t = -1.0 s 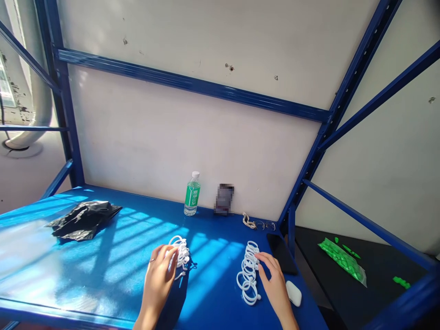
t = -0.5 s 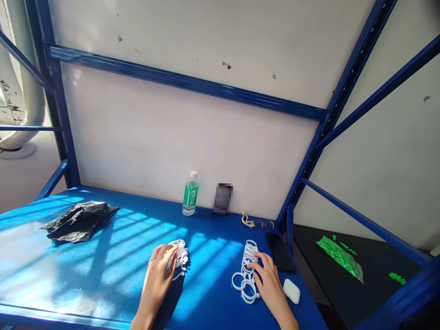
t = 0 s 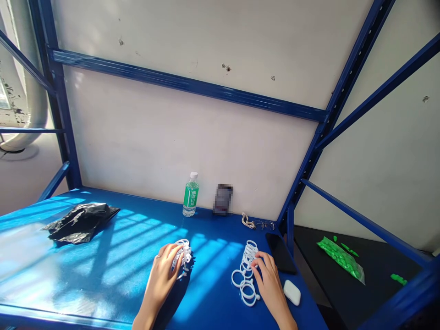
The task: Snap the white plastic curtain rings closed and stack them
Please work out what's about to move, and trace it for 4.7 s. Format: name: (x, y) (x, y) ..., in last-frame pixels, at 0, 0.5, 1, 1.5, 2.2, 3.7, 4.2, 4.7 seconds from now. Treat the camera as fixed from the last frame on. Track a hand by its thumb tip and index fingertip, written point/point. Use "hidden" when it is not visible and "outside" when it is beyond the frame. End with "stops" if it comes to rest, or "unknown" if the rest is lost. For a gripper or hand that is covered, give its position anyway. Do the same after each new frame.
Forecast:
white plastic curtain ring: (249, 266) (227, 275) (221, 290) (222, 291) (173, 273) hidden hidden hidden
white plastic curtain ring: (238, 279) (238, 279) (238, 279) (238, 279) (238, 279) (219, 281) (220, 296) (225, 291)
left hand: (183, 255)/(186, 248) (219, 271)/(222, 267) (223, 277)/(219, 293) (222, 277)/(215, 297) (184, 272)/(185, 280) (220, 272)/(221, 280) (221, 281)/(217, 304) (220, 281)/(211, 298)
right hand: (253, 265)/(251, 270) (233, 275)/(231, 282) (227, 282)/(227, 290) (229, 285)/(226, 291) (245, 267)/(241, 265) (231, 285)/(221, 291) (224, 289)/(224, 283) (232, 287)/(227, 277)

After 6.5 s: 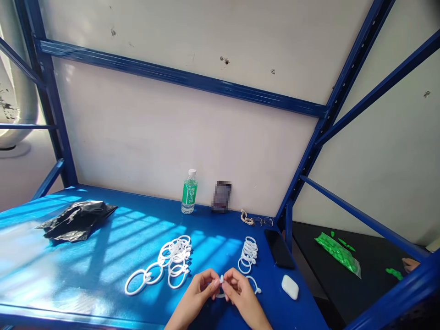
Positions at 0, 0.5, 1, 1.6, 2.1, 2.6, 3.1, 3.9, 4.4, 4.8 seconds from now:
white plastic curtain ring: (221, 288) (222, 291) (211, 277) (174, 254) hidden hidden hidden hidden hidden hidden
white plastic curtain ring: (250, 286) (250, 286) (250, 287) (250, 289) (224, 288) (223, 292) (223, 281) (174, 254) hidden hidden
white plastic curtain ring: hidden hidden hidden hidden hidden hidden hidden (247, 258) (236, 268) (224, 289)
left hand: (223, 279)/(221, 291) (223, 278)/(217, 294) (211, 270)/(210, 283) (180, 252)/(183, 248) (228, 279)/(227, 288) (222, 277)/(213, 297) (215, 273)/(208, 286) (178, 254)/(181, 248) (210, 269)/(215, 259) (223, 277)/(218, 299)
right hand: (221, 281)/(221, 288) (229, 284)/(224, 284) (232, 275)/(227, 276) (258, 280)/(257, 288) (232, 279)/(226, 280) (229, 298)/(228, 298) (231, 279)/(229, 287) (253, 261)/(244, 251) (236, 269)/(231, 268) (228, 284)/(219, 276)

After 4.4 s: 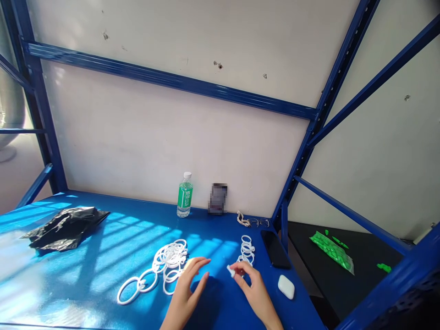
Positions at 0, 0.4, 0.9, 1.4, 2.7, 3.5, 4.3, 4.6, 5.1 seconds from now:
white plastic curtain ring: (232, 270) (220, 292) (219, 288) (171, 257) hidden hidden hidden hidden hidden
white plastic curtain ring: hidden hidden hidden (245, 258) (218, 303) (218, 286) (170, 253) hidden hidden
white plastic curtain ring: hidden hidden hidden hidden (240, 267) (240, 267) (240, 267) (226, 271) (221, 286)
left hand: (206, 272)/(211, 262) (220, 280)/(215, 303) (214, 277)/(204, 297) (177, 262)/(181, 259) (220, 281)/(219, 306) (214, 269)/(202, 294) (173, 256)/(178, 247) (206, 270)/(212, 257) (220, 276)/(214, 297)
right hand: (232, 271)/(228, 270) (224, 286)/(216, 279) (228, 284)/(221, 274) (250, 265)/(241, 257) (224, 299)/(219, 305) (229, 284)/(225, 284) (244, 268)/(239, 267) (228, 276)/(227, 277) (228, 277)/(225, 285)

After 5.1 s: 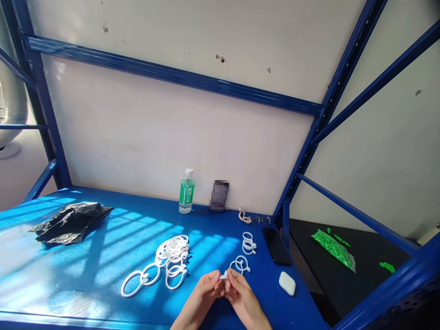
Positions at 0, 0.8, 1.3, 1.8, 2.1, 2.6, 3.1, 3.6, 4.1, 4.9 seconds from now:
white plastic curtain ring: (223, 281) (172, 249) hidden hidden hidden hidden hidden hidden hidden hidden
white plastic curtain ring: (236, 269) (236, 270) (228, 277) (222, 297) (224, 293) (175, 267) (178, 270) hidden hidden hidden
white plastic curtain ring: (241, 263) (241, 263) (241, 263) (241, 263) (241, 263) (243, 263) (237, 264) (221, 275) (224, 280) (176, 264)
left hand: (221, 272)/(215, 292) (178, 249)/(182, 249) (208, 263)/(210, 259) (223, 283)/(220, 298) (220, 278)/(215, 295) (183, 258)/(186, 261) (181, 268)/(189, 264) (213, 275)/(218, 267) (218, 269)/(211, 288) (183, 268)/(187, 270)
right hand: (230, 273)/(226, 281) (240, 261)/(243, 267) (229, 266)/(231, 276) (230, 281)/(232, 303) (236, 278)/(238, 305) (247, 266)/(238, 260) (237, 267)/(238, 274) (224, 273)/(224, 281) (231, 270)/(233, 287) (248, 252)/(241, 240)

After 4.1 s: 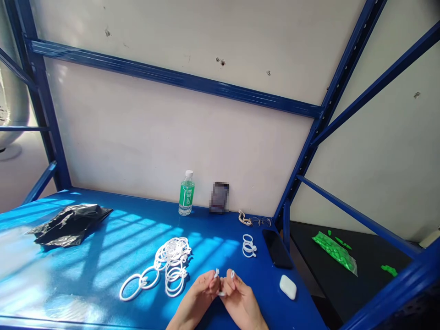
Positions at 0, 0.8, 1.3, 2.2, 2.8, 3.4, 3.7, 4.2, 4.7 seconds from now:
white plastic curtain ring: (223, 283) (176, 267) hidden hidden hidden hidden hidden hidden hidden
white plastic curtain ring: hidden (246, 252) (229, 269) (221, 294) (175, 254) (174, 252) hidden hidden hidden
white plastic curtain ring: (247, 240) (247, 240) (236, 261) (232, 266) (232, 267) (240, 267) (224, 275) (220, 288) (219, 281)
white plastic curtain ring: hidden (246, 248) (227, 270) stops
white plastic curtain ring: hidden (246, 254) (232, 288) (230, 290) stops
left hand: (217, 271)/(210, 291) (182, 271)/(186, 272) (208, 279)/(217, 269) unknown
right hand: (231, 273)/(232, 290) (248, 255)/(241, 242) (238, 272)/(229, 262) (226, 284)/(228, 299) (237, 269)/(228, 261) (240, 270)/(239, 276) (228, 273)/(228, 280) (226, 277)/(223, 290) (231, 273)/(224, 277)

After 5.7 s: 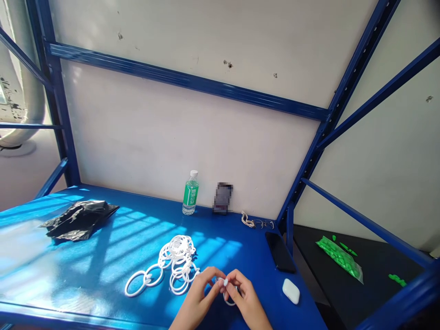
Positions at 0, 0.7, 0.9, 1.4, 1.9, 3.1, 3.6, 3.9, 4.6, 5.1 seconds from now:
white plastic curtain ring: (224, 285) (225, 286) (202, 264) (188, 261) hidden hidden hidden hidden hidden hidden
white plastic curtain ring: (230, 295) (230, 295) (230, 295) (232, 291) (221, 297) (147, 266) stops
white plastic curtain ring: hidden hidden hidden hidden hidden hidden hidden (183, 256) (221, 280) (225, 280)
left hand: (224, 279)/(226, 285) (219, 275)/(211, 297) (205, 267)/(203, 280) (191, 262)/(195, 263) (227, 287)/(223, 299) (156, 260)/(158, 266) (182, 263)/(188, 258) (187, 261)/(194, 263) (220, 267)/(221, 270) (231, 290)/(226, 269)
right hand: (227, 280)/(224, 288) (234, 274)/(228, 287) (231, 275)/(235, 281) (238, 280)/(239, 289) (222, 287)/(225, 292) (248, 262)/(242, 261) (247, 260)/(243, 262) (247, 261)/(241, 265) (227, 278)/(225, 273) (232, 274)/(232, 279)

